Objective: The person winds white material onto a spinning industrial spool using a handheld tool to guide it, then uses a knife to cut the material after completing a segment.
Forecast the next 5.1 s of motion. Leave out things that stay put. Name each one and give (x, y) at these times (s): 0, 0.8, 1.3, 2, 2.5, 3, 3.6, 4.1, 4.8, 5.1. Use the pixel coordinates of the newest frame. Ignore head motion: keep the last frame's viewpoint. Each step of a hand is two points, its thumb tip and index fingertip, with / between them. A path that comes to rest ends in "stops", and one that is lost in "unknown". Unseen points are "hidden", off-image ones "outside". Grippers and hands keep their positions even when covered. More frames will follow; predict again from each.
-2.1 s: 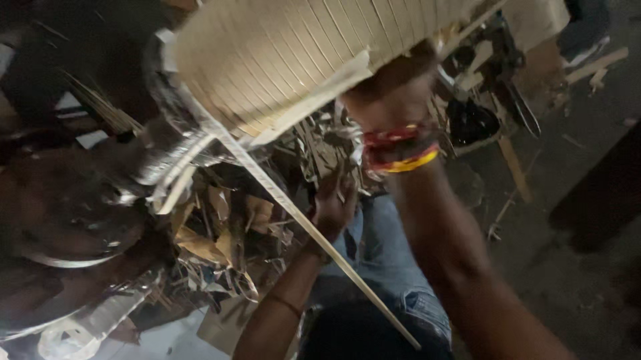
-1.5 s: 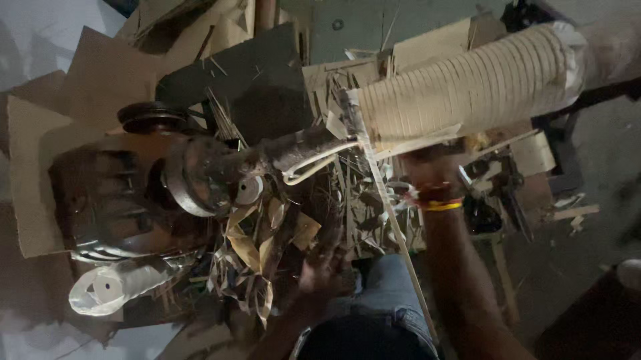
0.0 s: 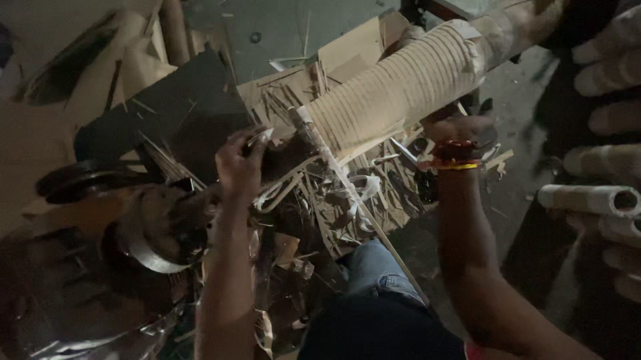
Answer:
white tape strip: (264, 136) (285, 100) (268, 55) (328, 92) (339, 87) (310, 82) hidden hidden (345, 74) (344, 74)
left hand: (264, 135)/(262, 126) (275, 54)/(279, 57) (265, 91)/(271, 98) (315, 104)/(317, 116) (327, 110)/(333, 113) (316, 81)/(324, 84) (288, 98)/(294, 89) (295, 88)/(303, 78) (342, 67)/(351, 69) (344, 65)/(348, 74)
right hand: (514, 94)/(502, 96) (388, 89)/(391, 93) (354, 76)/(360, 86) (337, 52)/(348, 75) (343, 49)/(355, 80) (344, 159)/(354, 156) (231, 282)/(226, 257) (274, 247)/(282, 235) (365, 116)/(363, 114) (391, 109)/(390, 109)

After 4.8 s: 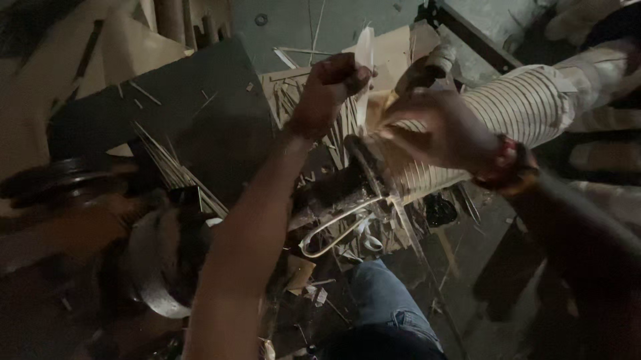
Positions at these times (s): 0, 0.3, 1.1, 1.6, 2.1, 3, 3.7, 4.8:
white tape strip: (364, 80) (364, 81) (366, 97) (353, 94) (357, 95) (399, 104) hidden hidden
left hand: (363, 72)/(371, 75) (366, 70)/(368, 81) (378, 82)/(384, 70) (358, 72)/(361, 79) (363, 70)/(368, 73) (440, 78)/(422, 74) (302, 19)/(311, 55) outside
right hand: (384, 136)/(381, 133) (409, 131)/(406, 130) (367, 157)/(363, 147) (338, 168)/(332, 160) (390, 184)/(368, 150) (370, 150)/(361, 117) (384, 84)/(390, 85) (443, 111)/(433, 95)

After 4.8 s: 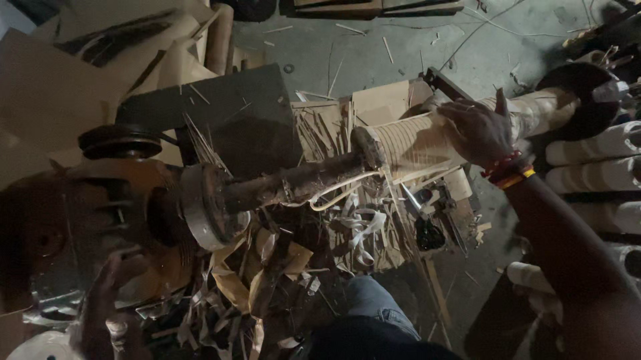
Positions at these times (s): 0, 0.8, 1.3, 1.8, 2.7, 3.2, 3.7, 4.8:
left hand: (139, 296)/(124, 249) (197, 290)/(174, 246) (396, 133)/(393, 88) (426, 130)/(424, 95) (427, 104)/(428, 68) (415, 90)/(419, 73) (429, 136)/(430, 100) (376, 78)/(362, 64)
right hand: (447, 121)/(440, 110) (416, 141)/(406, 128) (446, 127)/(443, 120) (335, 244)/(332, 222) (310, 216)/(317, 220) (442, 128)/(434, 111) (448, 130)/(435, 113) (427, 200)/(424, 196)

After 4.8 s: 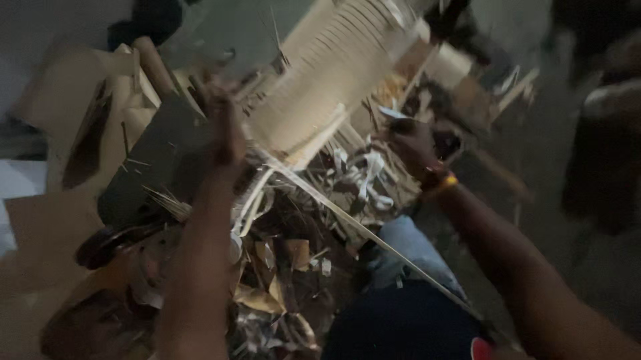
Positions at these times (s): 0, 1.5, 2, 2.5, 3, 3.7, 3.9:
long paper-covered flat wire: (371, 237) (371, 237) (371, 237) (371, 237) (265, 179) hidden hidden
left hand: (218, 89)/(216, 74) (232, 103)/(224, 70) (220, 101)/(199, 72) (185, 124)/(157, 101) outside outside outside
right hand: (382, 132)/(380, 128) (354, 100)/(317, 106) (429, 40)/(417, 56) (349, 196)/(344, 191) (286, 187)/(291, 192) (308, 183)/(313, 179) (307, 241)/(314, 229)

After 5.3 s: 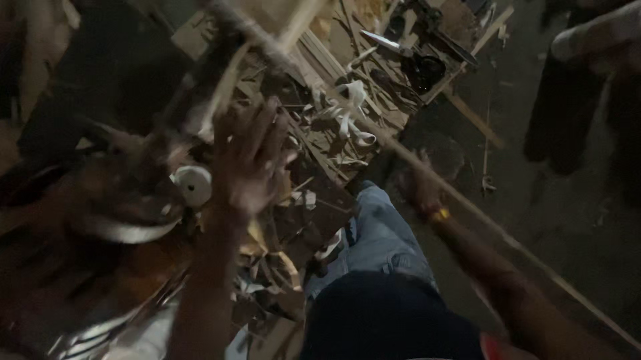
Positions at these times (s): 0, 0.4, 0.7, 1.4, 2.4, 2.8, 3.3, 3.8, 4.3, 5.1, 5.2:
long paper-covered flat wire: (461, 200) (416, 196) (419, 187) (478, 191) (479, 194) (487, 192) (489, 193) (483, 193) (487, 196) (494, 196) (494, 199)
metal cutting pliers: hidden hidden hidden (333, 148) (327, 127) (333, 111) (327, 98) (322, 102) (326, 101) (342, 88) (345, 90)
left hand: (300, 149)/(284, 114) (318, 79)/(323, 78) (306, 94)/(316, 87) (315, 71)/(320, 69) (316, 74)/(322, 80) (321, 64)/(326, 66) (316, 67)/(335, 69) (312, 64)/(328, 66) (318, 60)/(329, 64) (319, 59)/(334, 60) (322, 59)/(335, 62)
right hand: (396, 172)/(411, 147) (444, 87)/(452, 69) (431, 96)/(446, 81) (310, 177)/(307, 154) (293, 170)/(288, 161) (304, 125)/(296, 130) (308, 105)/(296, 120) (304, 112)/(289, 125) (291, 123)/(292, 128) (305, 109)/(304, 114) (302, 113)/(309, 114)

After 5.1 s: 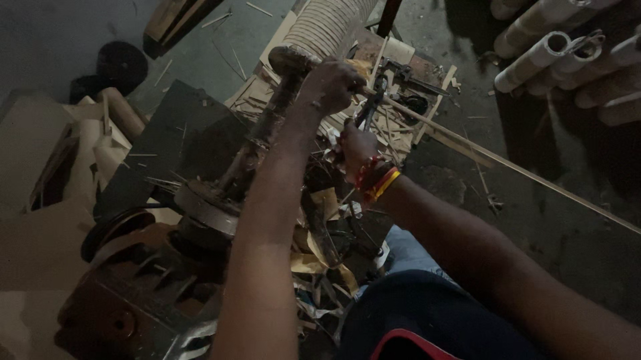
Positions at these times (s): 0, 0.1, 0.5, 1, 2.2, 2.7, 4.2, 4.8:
long paper-covered flat wire: (511, 165) (513, 168) (538, 171) (363, 94) (305, 48) (306, 56) (328, 49) (317, 53)
metal cutting pliers: (369, 108) (369, 110) (363, 118) (361, 122) outside (324, 9) (339, 1) (265, 22)
left hand: (351, 88)/(362, 86) (353, 87)/(362, 87) (344, 91)/(355, 90) (348, 90)/(347, 93) (372, 80)/(358, 74) (370, 90)/(353, 87) (393, 65)/(378, 60) (390, 66)/(376, 70)
right hand: (343, 133)/(342, 138) (340, 138)/(344, 139) (339, 161)/(346, 163) (336, 147)/(340, 149) (339, 36)/(337, 38) (355, 24)/(352, 26) outside (292, 40)/(286, 25)

